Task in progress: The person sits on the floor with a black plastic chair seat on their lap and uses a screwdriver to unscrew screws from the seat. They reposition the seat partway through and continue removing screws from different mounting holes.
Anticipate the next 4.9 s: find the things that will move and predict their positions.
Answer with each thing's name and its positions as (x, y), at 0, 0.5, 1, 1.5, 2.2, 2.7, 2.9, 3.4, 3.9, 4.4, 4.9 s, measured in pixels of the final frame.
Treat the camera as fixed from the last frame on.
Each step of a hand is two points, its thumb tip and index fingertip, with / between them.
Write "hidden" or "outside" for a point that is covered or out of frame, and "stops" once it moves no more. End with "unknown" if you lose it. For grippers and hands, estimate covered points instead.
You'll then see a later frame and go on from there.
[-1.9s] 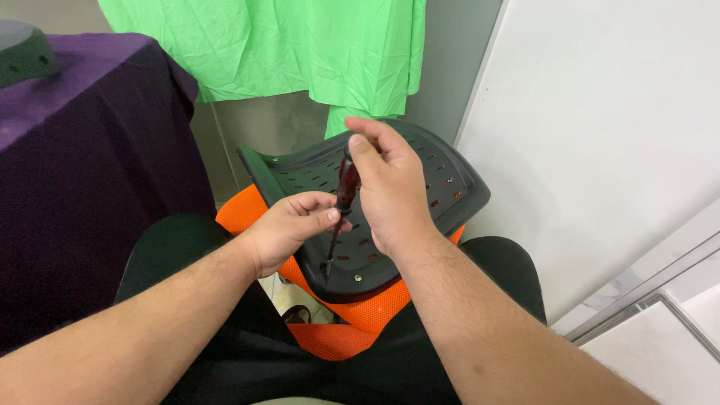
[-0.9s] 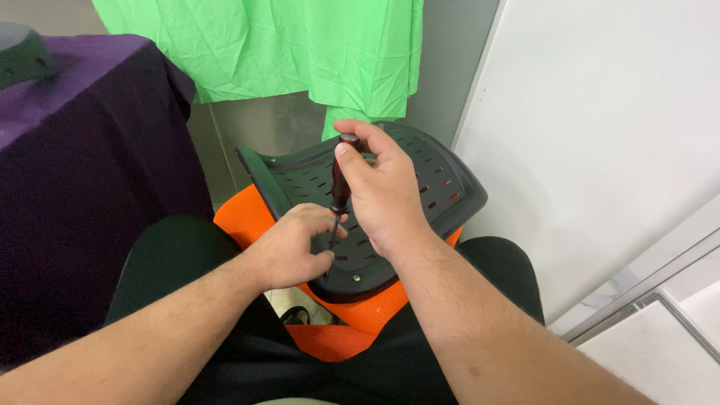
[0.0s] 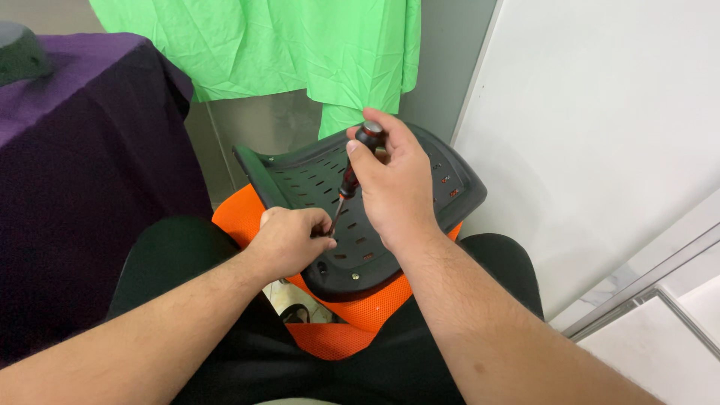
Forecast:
red and black screwdriver: (350, 182) (375, 203) (378, 221) (378, 222) (362, 221) (358, 224) (360, 223) (367, 221) (364, 221) stops
left hand: (335, 244)/(326, 237) (324, 249)/(325, 248) (334, 248)/(335, 241) (337, 235)/(326, 236) (341, 234)/(336, 227) (341, 240)/(348, 230) (357, 243)/(359, 233) (362, 233)/(365, 225) (363, 235)/(357, 232) stops
right hand: (354, 146)/(364, 115) (389, 172)/(404, 153) (384, 191)/(390, 186) (383, 194)/(390, 191) (357, 204)/(369, 169) (357, 210)/(351, 182) (358, 203)/(349, 177) (372, 186)/(363, 174) (369, 185)/(359, 176) (364, 185)/(355, 178) (361, 184)/(357, 177)

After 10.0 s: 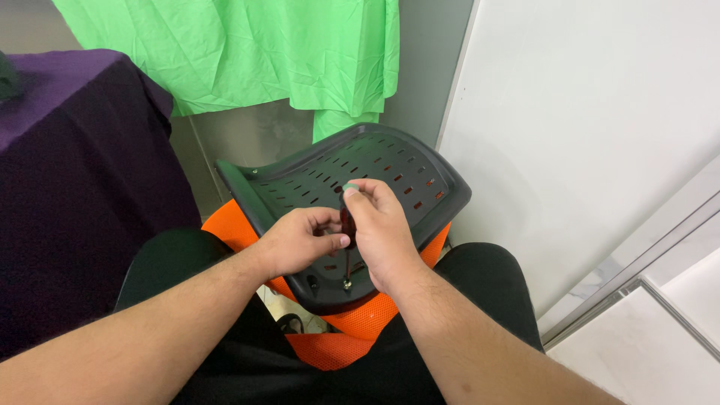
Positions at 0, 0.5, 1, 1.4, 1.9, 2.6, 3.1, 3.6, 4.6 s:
left hand: (348, 242)/(354, 230) (348, 241)/(354, 232) (350, 245)/(352, 236) (347, 244)/(354, 231) (347, 242)/(356, 228) (347, 242)/(350, 234) (348, 244)/(347, 238) (347, 249)/(339, 245) (350, 252)/(338, 248)

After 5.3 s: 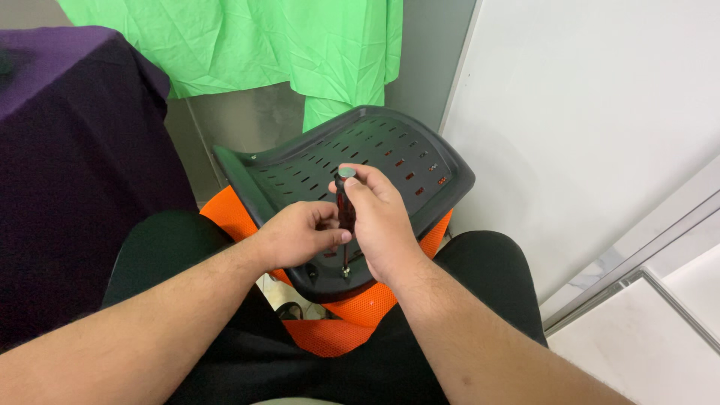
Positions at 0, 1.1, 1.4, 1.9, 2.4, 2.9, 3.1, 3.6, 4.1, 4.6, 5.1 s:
red and black screwdriver: (347, 215) (322, 206) (307, 195) (302, 192) (305, 193) (300, 194) (298, 191) (304, 197) (307, 200) stops
small metal screw: (345, 271) (353, 255) (353, 255) (353, 256) (352, 244) (352, 242) (338, 256) (346, 270) hidden hidden hidden
left hand: (349, 238)/(338, 239) (340, 229)/(336, 221) (329, 209)/(327, 198) (323, 200)/(324, 190) (325, 203)/(325, 193) (321, 203)/(321, 189) (321, 204)/(318, 192) (324, 211)/(321, 197) (326, 216)/(321, 202) (329, 219)/(323, 205) (330, 221)/(325, 208)
right hand: (353, 179)/(338, 168) (348, 265)/(352, 261) (352, 245)/(362, 249) (370, 259)/(363, 252) (358, 258)/(365, 250) (352, 250)/(350, 243) (341, 248)/(335, 247) (351, 262)/(349, 265) (344, 262)/(362, 266) (340, 257)/(361, 274) (343, 260)/(357, 263)

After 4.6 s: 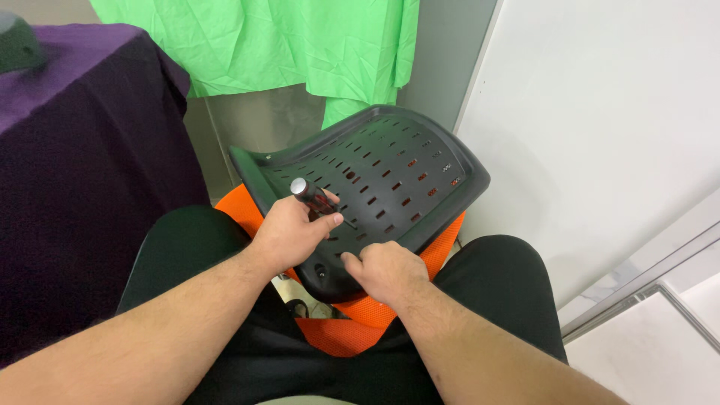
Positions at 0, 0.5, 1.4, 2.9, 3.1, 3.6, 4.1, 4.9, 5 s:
red and black screwdriver: (319, 202) (322, 204) (384, 207) (369, 210) stops
left hand: (339, 220)/(334, 206) (340, 222)/(336, 209) (344, 269)/(349, 259) (365, 220)/(374, 218) (364, 223)/(370, 216) (360, 222)/(373, 219) stops
right hand: (350, 258)/(369, 275) (352, 261)/(366, 265) (383, 186)/(395, 177) (366, 171)/(370, 161) (367, 164)/(366, 174) (379, 161)/(363, 164) (381, 163)/(366, 158) (371, 164)/(364, 167) (377, 165)/(359, 166)

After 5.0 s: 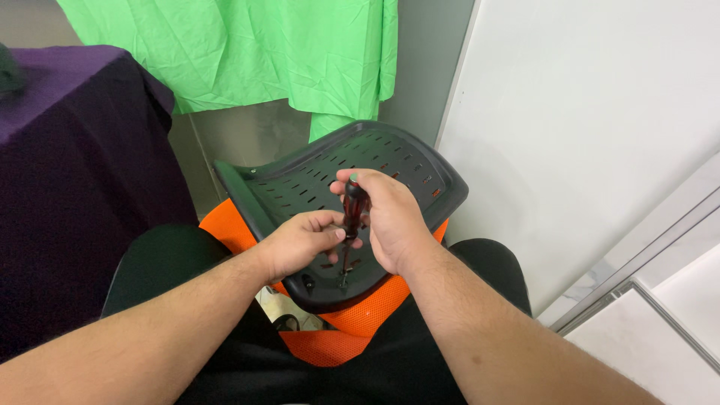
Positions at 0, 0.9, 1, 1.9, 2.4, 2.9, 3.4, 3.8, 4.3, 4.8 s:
left hand: (345, 233)/(360, 231) (344, 239)/(351, 229) (345, 240)/(353, 232) (342, 237)/(356, 234) (343, 238)/(351, 233) (346, 243)/(346, 235) (344, 244)/(345, 233) (343, 244)/(353, 238) (345, 247)/(347, 239) (344, 249)/(340, 241)
right hand: (360, 177)/(343, 178) (352, 177)/(344, 183) (348, 178)/(343, 180) (363, 178)/(345, 179) (352, 183)/(349, 182) (346, 185)/(347, 182) (348, 185)/(346, 185) (361, 187)/(347, 181) (349, 190)/(344, 188) (342, 190)/(344, 187)

